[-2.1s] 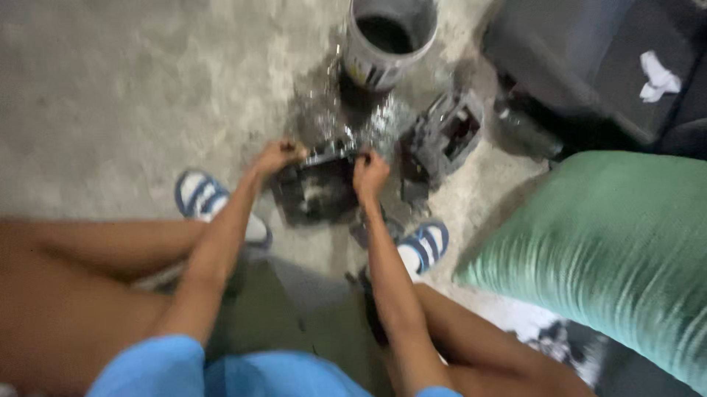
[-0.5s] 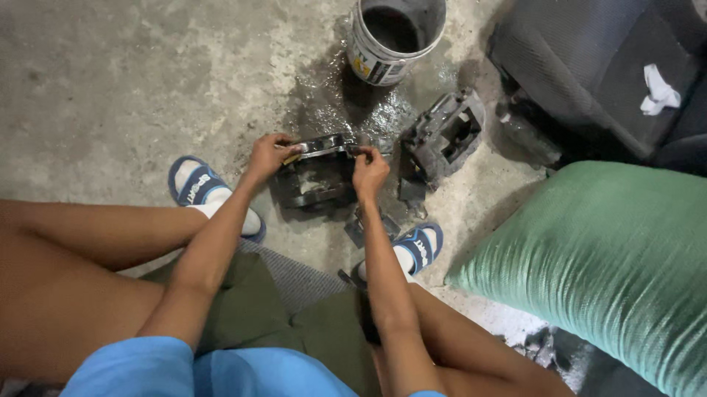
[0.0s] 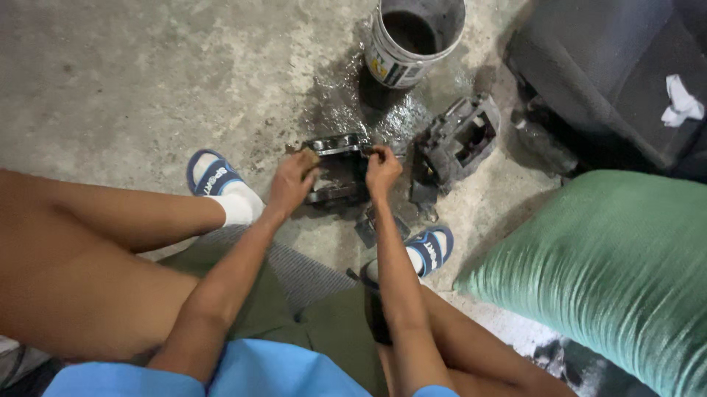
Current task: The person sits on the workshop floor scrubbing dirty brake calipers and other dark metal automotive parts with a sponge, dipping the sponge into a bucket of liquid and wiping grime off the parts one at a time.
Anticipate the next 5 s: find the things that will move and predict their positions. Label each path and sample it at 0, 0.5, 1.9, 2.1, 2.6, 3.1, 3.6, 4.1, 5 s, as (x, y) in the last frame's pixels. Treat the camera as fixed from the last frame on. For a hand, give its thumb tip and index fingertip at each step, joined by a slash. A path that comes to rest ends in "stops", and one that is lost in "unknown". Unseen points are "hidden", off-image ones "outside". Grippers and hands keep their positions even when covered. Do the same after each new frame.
small yellowish sponge piece: (310, 171) (325, 154) hidden hidden hidden (340, 131) (329, 128) hidden hidden
small yellow sponge scrap: hidden hidden hidden hidden hidden hidden (339, 139) (428, 43) (376, 80)
left hand: (316, 167)/(307, 153) (323, 158)/(329, 139) (408, 34)/(409, 28) (411, 57)/(409, 54) (357, 127)/(350, 127) (339, 133)/(342, 132) (331, 123)/(337, 121) (326, 136)/(325, 135) (329, 146)/(323, 144)
right hand: (375, 149)/(375, 143) (374, 148)/(376, 143) (364, 161)/(365, 157) (366, 164)/(367, 158) (368, 158)/(368, 152) (360, 140)/(360, 131) (337, 126)/(337, 121) (415, 25)/(414, 40) (373, 82)/(374, 80)

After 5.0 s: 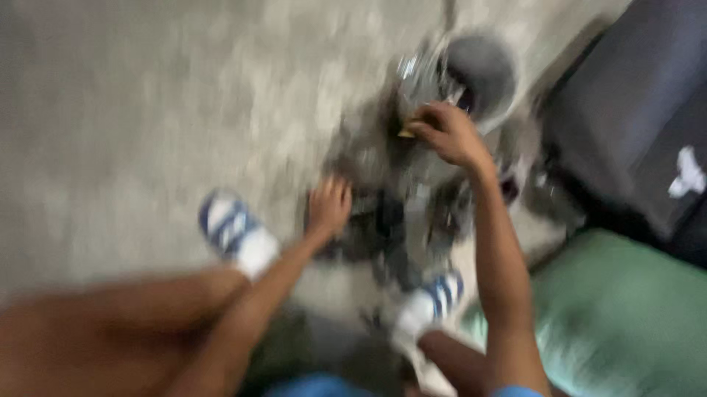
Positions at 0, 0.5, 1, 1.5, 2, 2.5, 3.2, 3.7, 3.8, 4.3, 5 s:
wet black brake caliper: (356, 225) (350, 219) (348, 217) (345, 221) (343, 219) (341, 221) (349, 224) (355, 224) stops
small yellowish sponge piece: hidden (321, 170) (326, 181) (316, 185) (320, 184) (318, 186) (312, 182) (316, 189) (316, 188) (318, 189) (320, 183)
small yellow sponge scrap: (409, 130) (397, 190) (387, 191) (379, 193) (394, 206) (396, 208) (391, 196) (386, 192) (380, 191) (345, 190) (342, 185)
left hand: (349, 188)/(343, 183) (331, 173)/(334, 162) (336, 188)/(337, 175) (325, 187)/(326, 177) (336, 184)/(327, 173) (338, 183)/(332, 177) (322, 167)/(315, 168) (317, 171)/(312, 171) (320, 173)/(315, 175) (322, 174)/(317, 173) (326, 173)/(320, 170)
right hand: (406, 133)/(406, 128) (390, 189)/(392, 183) (388, 190)/(387, 187) (377, 193)/(377, 187) (373, 176)/(377, 172) (375, 173)/(380, 172) (340, 189)/(347, 184) (332, 190)/(339, 178) (337, 188)/(346, 178) (326, 189)/(332, 180) (342, 183)/(361, 181)

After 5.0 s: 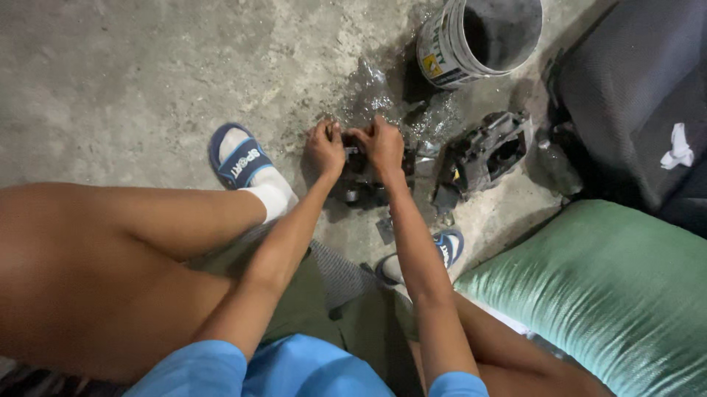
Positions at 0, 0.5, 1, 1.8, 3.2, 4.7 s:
right hand: (354, 130)/(372, 131) (351, 131)/(361, 129) (338, 129)/(346, 127) (344, 127)/(347, 121) (340, 131)/(343, 124) (337, 133)/(343, 128)

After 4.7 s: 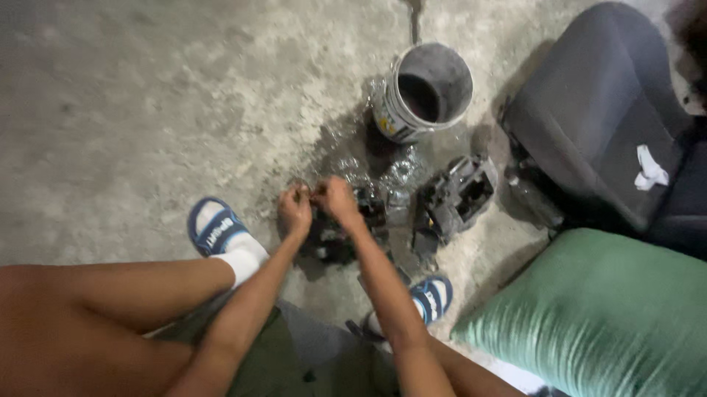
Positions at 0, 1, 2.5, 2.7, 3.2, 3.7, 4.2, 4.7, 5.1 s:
small yellowish sponge piece: (300, 193) (310, 197) (315, 191) (321, 191) (325, 193) (332, 197) (332, 195) (326, 203) (330, 202)
small yellow sponge scrap: (318, 194) (370, 203) (354, 203) (361, 185) (356, 196) (361, 195) (365, 194) (355, 202) (358, 198)
left hand: (307, 184)/(302, 184) (324, 194)/(318, 188) (333, 190)/(322, 188) (333, 190)/(320, 188) (333, 199)/(328, 185) (331, 219)/(337, 201) (330, 224)/(337, 201) (322, 231)/(331, 204) (330, 228)/(335, 203)
right hand: (311, 196)/(316, 191) (373, 192)/(375, 193) (356, 187)/(360, 188) (356, 180)/(361, 183) (324, 219)/(354, 193) (340, 218)/(364, 191) (337, 225)/(359, 193) (347, 223)/(362, 191) (341, 223)/(356, 195)

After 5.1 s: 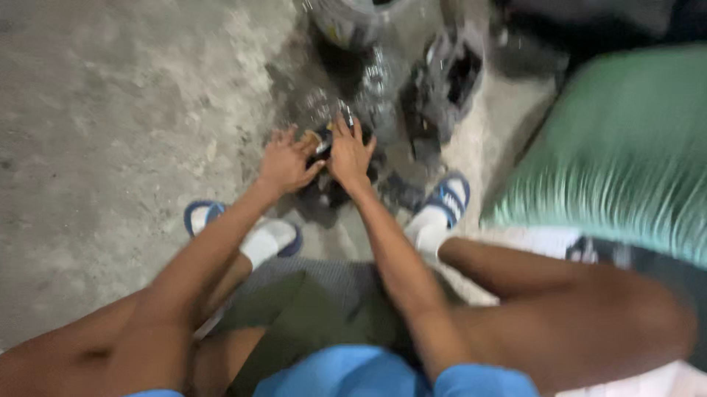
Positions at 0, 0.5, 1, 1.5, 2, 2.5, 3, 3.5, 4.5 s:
small yellow sponge scrap: (336, 124) (335, 122) (341, 124) (343, 118) (329, 123) (323, 131) (338, 119) stops
left hand: (320, 166)/(316, 139) (320, 167)/(317, 134) (319, 171)/(315, 136) (325, 166)/(316, 137) (327, 175)/(312, 135) (322, 183)/(312, 134) (322, 180)/(312, 134) (326, 178)/(305, 131) (324, 173)/(304, 133)
right hand: (330, 156)/(333, 121) (338, 146)/(338, 108) (335, 156)/(336, 116) (335, 147)/(336, 113) (338, 150)/(333, 116) (331, 152)/(325, 119) (338, 145)/(332, 114) (336, 149)/(332, 113) (332, 143)/(325, 108)

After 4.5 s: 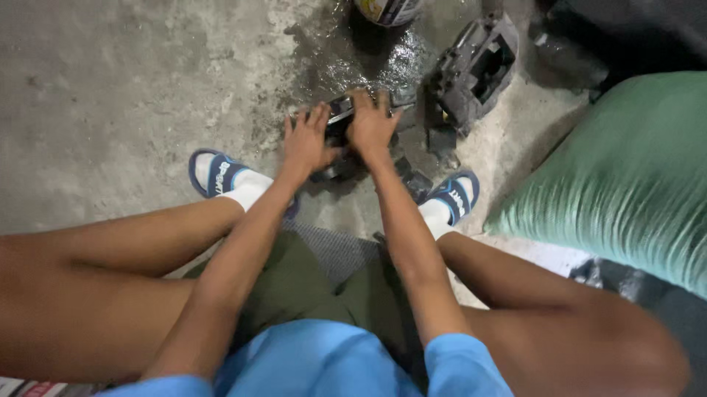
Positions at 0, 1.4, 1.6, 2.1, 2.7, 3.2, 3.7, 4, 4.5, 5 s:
small yellowish sponge piece: (318, 112) (321, 130) (322, 129) (321, 119) (317, 116) (318, 106) (318, 109) (320, 113) (319, 103) (325, 105)
right hand: (350, 119)/(349, 82) (363, 93)/(363, 85) (355, 99)/(354, 93) (341, 114)/(357, 94) (339, 113)/(351, 97) (339, 105)/(347, 90) (344, 106)/(350, 89) (342, 102)/(351, 85) (338, 102)/(348, 84) (345, 96)/(349, 82)

